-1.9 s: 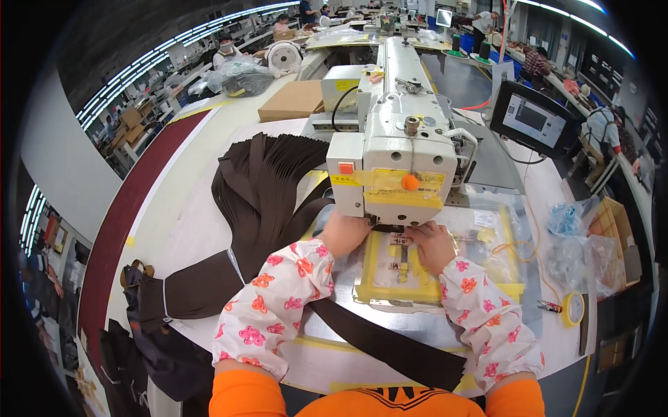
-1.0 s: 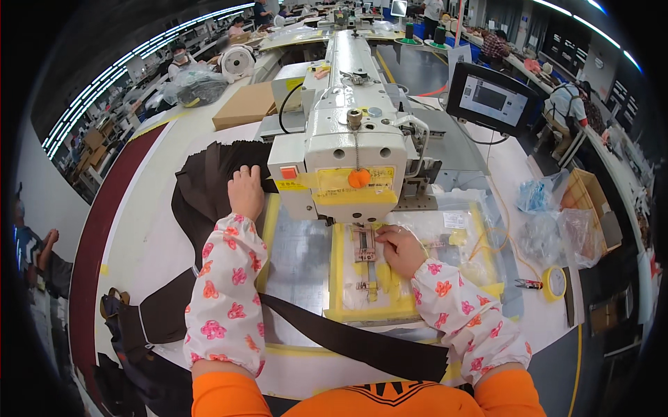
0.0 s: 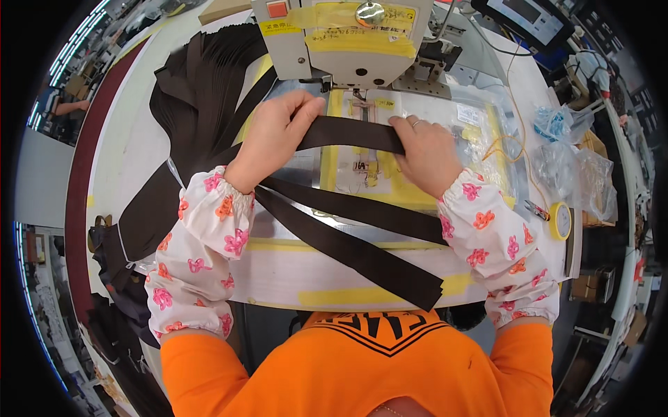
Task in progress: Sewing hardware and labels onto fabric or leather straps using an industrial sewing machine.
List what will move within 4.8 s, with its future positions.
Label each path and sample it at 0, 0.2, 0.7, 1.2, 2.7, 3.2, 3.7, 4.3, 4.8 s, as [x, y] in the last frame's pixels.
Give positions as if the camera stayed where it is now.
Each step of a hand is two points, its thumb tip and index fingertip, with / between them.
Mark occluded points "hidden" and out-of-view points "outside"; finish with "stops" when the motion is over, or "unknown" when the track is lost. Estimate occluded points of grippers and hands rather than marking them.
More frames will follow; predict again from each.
dark brown webbing strap: [344, 131] [323, 126] [301, 113] [304, 106] [284, 96] [277, 93] [266, 98] [266, 102] [251, 103]
left hand: [323, 118]/[317, 116] [370, 158]/[366, 153] [361, 109]/[356, 110] [365, 124]/[371, 117] [336, 125]/[354, 114] [345, 129]/[356, 122] [345, 134]/[354, 121] [344, 131]/[350, 118] [340, 125]/[342, 112]
right hand: [391, 152]/[397, 126] [416, 116]/[424, 109] [377, 109]/[387, 100] [382, 104]/[383, 92] [371, 136]/[365, 121] [385, 139]/[373, 127] [375, 141]/[368, 126] [379, 140]/[371, 130] [379, 132]/[369, 123]

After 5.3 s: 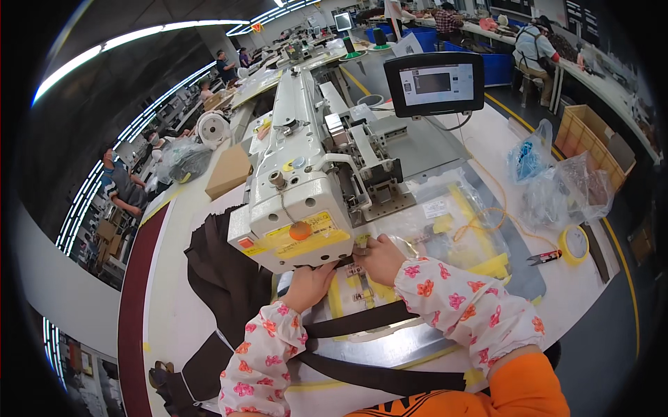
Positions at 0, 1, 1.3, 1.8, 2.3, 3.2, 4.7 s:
dark brown webbing strap: [267, 279] [298, 270] [299, 270] [299, 272] [296, 262] [298, 268] [306, 276]
left hand: [334, 274]/[334, 264] [286, 130]/[272, 125] [287, 130]/[269, 122] [264, 126]/[253, 118] [347, 284]/[351, 272] [334, 283]/[345, 273] [287, 268]/[290, 255]

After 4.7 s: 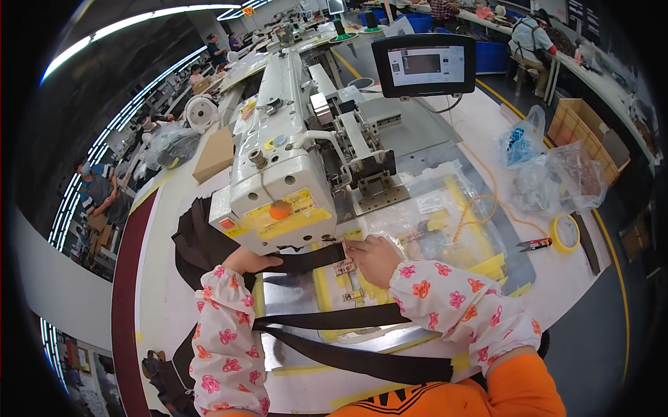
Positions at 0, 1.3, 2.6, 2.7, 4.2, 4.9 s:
dark brown webbing strap: [294, 264] [257, 260] [257, 260] [257, 260] hidden hidden
dark brown webbing strap: [339, 319] [327, 289] [322, 276] [322, 277] [294, 266] [289, 256]
left hand: [275, 256]/[278, 243] [304, 294]/[302, 295] [243, 222]/[258, 219] [264, 272]/[285, 276] [347, 265]/[346, 251] [349, 271]/[346, 255]
right hand: [359, 263]/[351, 256] [385, 266]/[379, 252] [380, 261]/[377, 252] [377, 259]/[373, 250] [361, 227]/[359, 216] [359, 257]/[350, 246]

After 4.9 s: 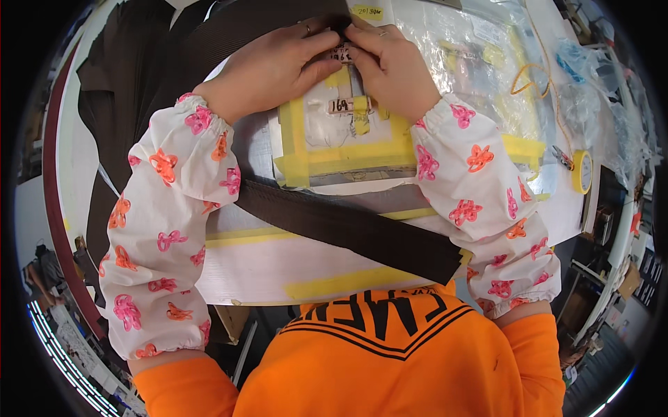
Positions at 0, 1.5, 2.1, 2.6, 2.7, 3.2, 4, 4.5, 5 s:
dark brown webbing strap: [235, 26] [198, 41] [192, 37] [207, 31] [205, 32] [206, 35] [210, 31] [194, 30] [197, 35]
left hand: [335, 65]/[336, 40] [299, 56]/[314, 38] [302, 45]/[314, 29] [300, 32]/[302, 23] [299, 29]/[304, 19] [307, 59]/[312, 47] [294, 41]/[311, 28] [285, 32]/[292, 15] [281, 43]/[292, 27]
right hand: [357, 50]/[346, 29] [357, 65]/[341, 40] [366, 48]/[345, 37] [365, 32]/[343, 19] [367, 31]/[342, 16] [368, 58]/[345, 41] [365, 34]/[344, 24] [368, 31]/[339, 14] [367, 40]/[351, 31]

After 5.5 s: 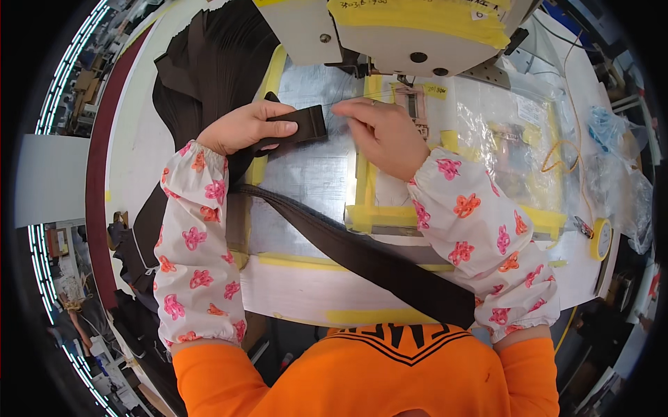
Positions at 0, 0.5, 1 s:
dark brown webbing strap: [284, 123] [286, 121] [272, 32]
left hand: [299, 128]/[305, 133] [299, 125]/[307, 130] [308, 61]/[312, 51]
right hand: [356, 121]/[341, 109] [337, 126]/[335, 124] [345, 123]/[335, 111]

